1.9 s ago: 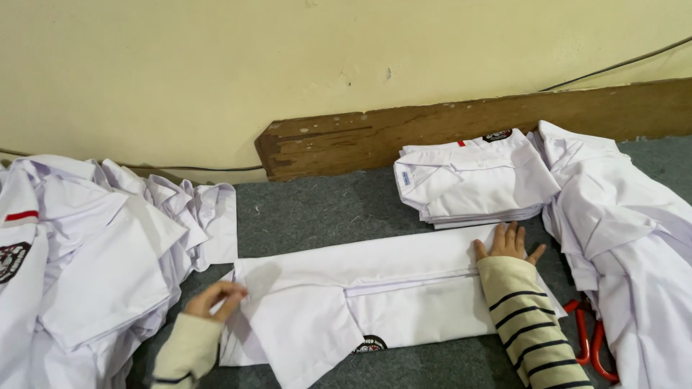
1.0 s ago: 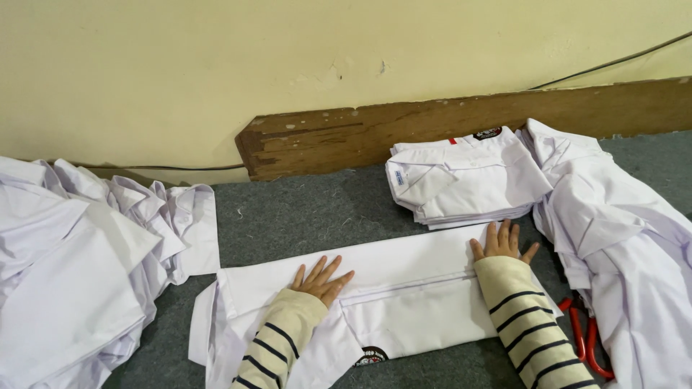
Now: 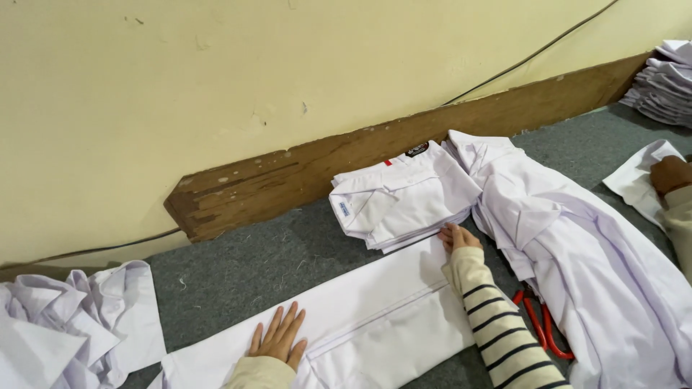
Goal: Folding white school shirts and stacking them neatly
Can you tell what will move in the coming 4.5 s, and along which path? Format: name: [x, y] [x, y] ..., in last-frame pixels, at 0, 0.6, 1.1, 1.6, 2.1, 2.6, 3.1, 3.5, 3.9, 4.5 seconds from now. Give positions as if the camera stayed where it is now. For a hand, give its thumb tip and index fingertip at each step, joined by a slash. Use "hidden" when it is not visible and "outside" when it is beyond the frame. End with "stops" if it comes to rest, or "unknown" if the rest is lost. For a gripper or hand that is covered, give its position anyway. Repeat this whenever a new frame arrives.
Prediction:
white school shirt: [341, 340] [352, 336] [353, 336] [353, 335] [356, 332] [351, 335] stops
left hand: [302, 343]/[302, 312] [236, 335]/[242, 324] [157, 363]/[157, 357] [168, 367]/[171, 354] [147, 338]/[124, 305] [170, 359]/[174, 350] [167, 356]/[169, 350] [165, 362]/[170, 351] [171, 354]/[172, 349] [173, 348]/[166, 364]

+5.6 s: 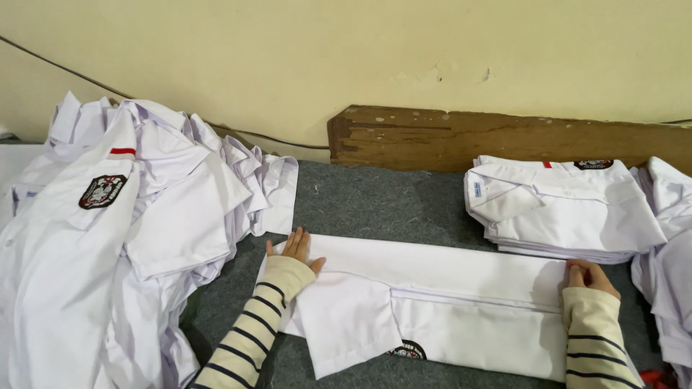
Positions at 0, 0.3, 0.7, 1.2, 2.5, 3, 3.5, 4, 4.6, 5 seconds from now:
left hand: [323, 259]/[305, 235] [259, 282]/[261, 285] [278, 304]/[270, 308] [276, 309]/[271, 313] unknown
right hand: [576, 268]/[571, 263] [552, 273]/[559, 264] [384, 255]/[380, 240] [305, 264]/[296, 246] [309, 263]/[299, 244] [306, 266]/[297, 247] [307, 266]/[298, 249] [306, 266]/[293, 250] [298, 260]/[289, 245] [297, 262]/[286, 250]

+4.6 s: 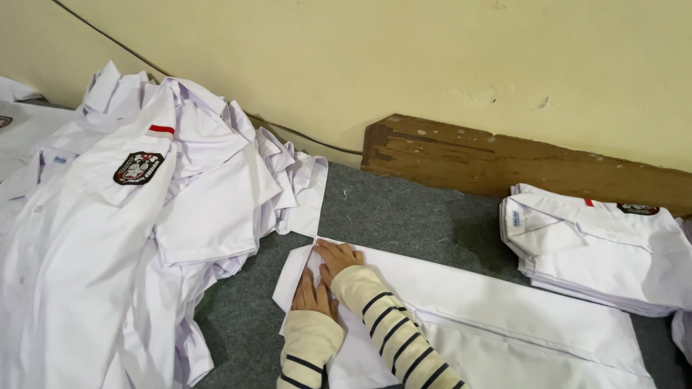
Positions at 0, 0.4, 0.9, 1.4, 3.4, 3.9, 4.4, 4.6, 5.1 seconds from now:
white school shirt: [449, 324] [449, 326] [450, 326] [454, 330] [447, 330] [454, 341] [456, 338] [460, 339] [479, 346]
left hand: [335, 302]/[322, 279] [335, 302]/[321, 277] [334, 300]/[318, 281] [322, 283]/[305, 261] [339, 240]/[338, 238] [309, 238]/[309, 229] [313, 240]/[316, 230] [315, 238]/[317, 231] [339, 281]/[348, 265]
right hand: [323, 266]/[314, 248] [322, 267]/[312, 253] [323, 268]/[311, 253] [326, 269]/[325, 243] [630, 306]/[607, 290] [658, 336]/[650, 322] [654, 328]/[624, 313] [673, 335]/[658, 325] [556, 323]/[550, 303]

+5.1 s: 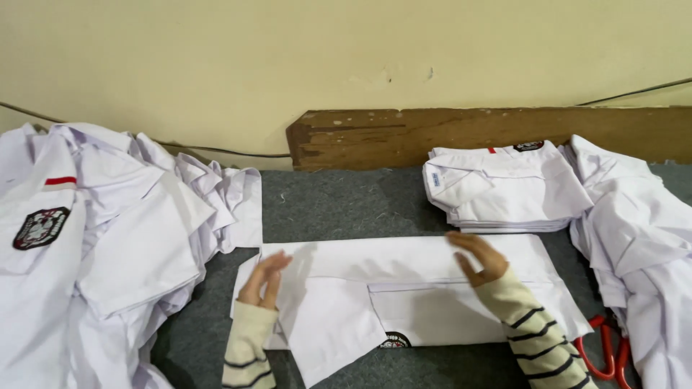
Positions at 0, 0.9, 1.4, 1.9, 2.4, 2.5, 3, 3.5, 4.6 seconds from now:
left hand: [273, 275]/[280, 259] [276, 261]/[273, 256] [285, 273]/[291, 263] [290, 270]/[291, 250] [311, 268]/[283, 250] [308, 259]/[285, 245] [326, 239]/[324, 221] [309, 232]/[309, 225] [311, 235]/[313, 225]
right hand: [458, 255]/[450, 241] [362, 241]/[357, 248] [359, 260]/[357, 250] [357, 260]/[352, 251] [358, 262]/[353, 252] [359, 262]/[353, 252] [359, 263]/[352, 255] [437, 227]/[416, 230] [449, 235]/[429, 235]

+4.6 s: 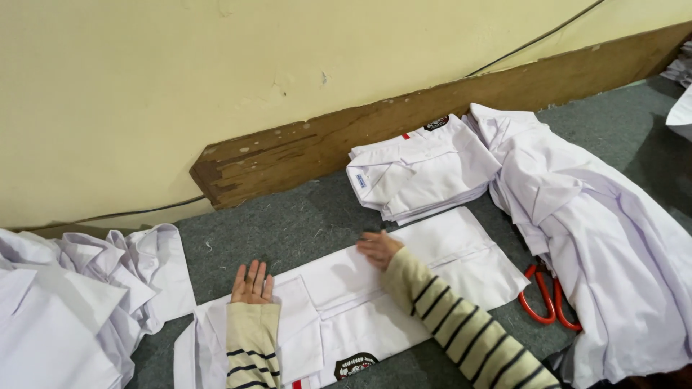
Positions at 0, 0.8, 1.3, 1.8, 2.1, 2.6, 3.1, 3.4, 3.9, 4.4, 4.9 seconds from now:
white school shirt: [357, 305] [353, 303] [348, 308] [349, 308] [348, 309] [363, 304] [344, 314] [340, 313] [349, 309] stops
left hand: [240, 280]/[242, 267] [211, 353]/[208, 336] [201, 358]/[206, 335] [195, 367]/[197, 340] outside outside outside [196, 370]/outside [208, 367]/[208, 379] [213, 368]/[205, 356] outside
right hand: [381, 231]/[364, 236] [368, 316]/[333, 316] [507, 249]/[473, 251] [534, 242]/[504, 244] [540, 251]/[535, 254] [513, 274]/[529, 276] [478, 271]/[490, 262] [272, 321]/[261, 312] [202, 335]/[184, 328] [198, 339]/[180, 320] [195, 328]/[178, 312]

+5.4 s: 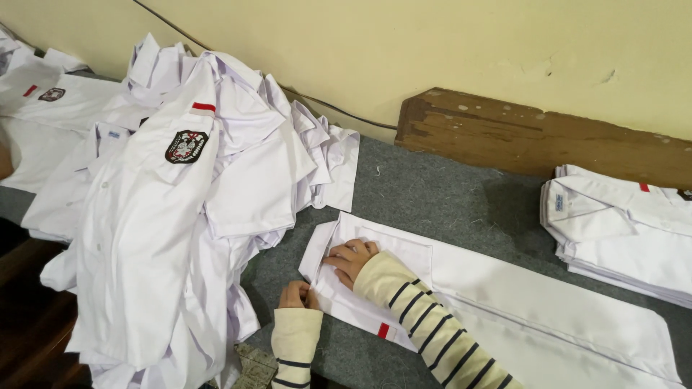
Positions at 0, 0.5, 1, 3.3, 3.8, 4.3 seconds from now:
left hand: [311, 295]/[308, 292] [315, 270]/[313, 265] [314, 279]/[317, 264] [302, 287]/[309, 271] [329, 274]/[332, 261] [374, 230]/[379, 215]
right hand: [337, 272]/[325, 263] [337, 271]/[326, 255] [333, 262]/[334, 235] [377, 224]/[370, 210] [457, 286]/[445, 264] [501, 263]/[494, 247]

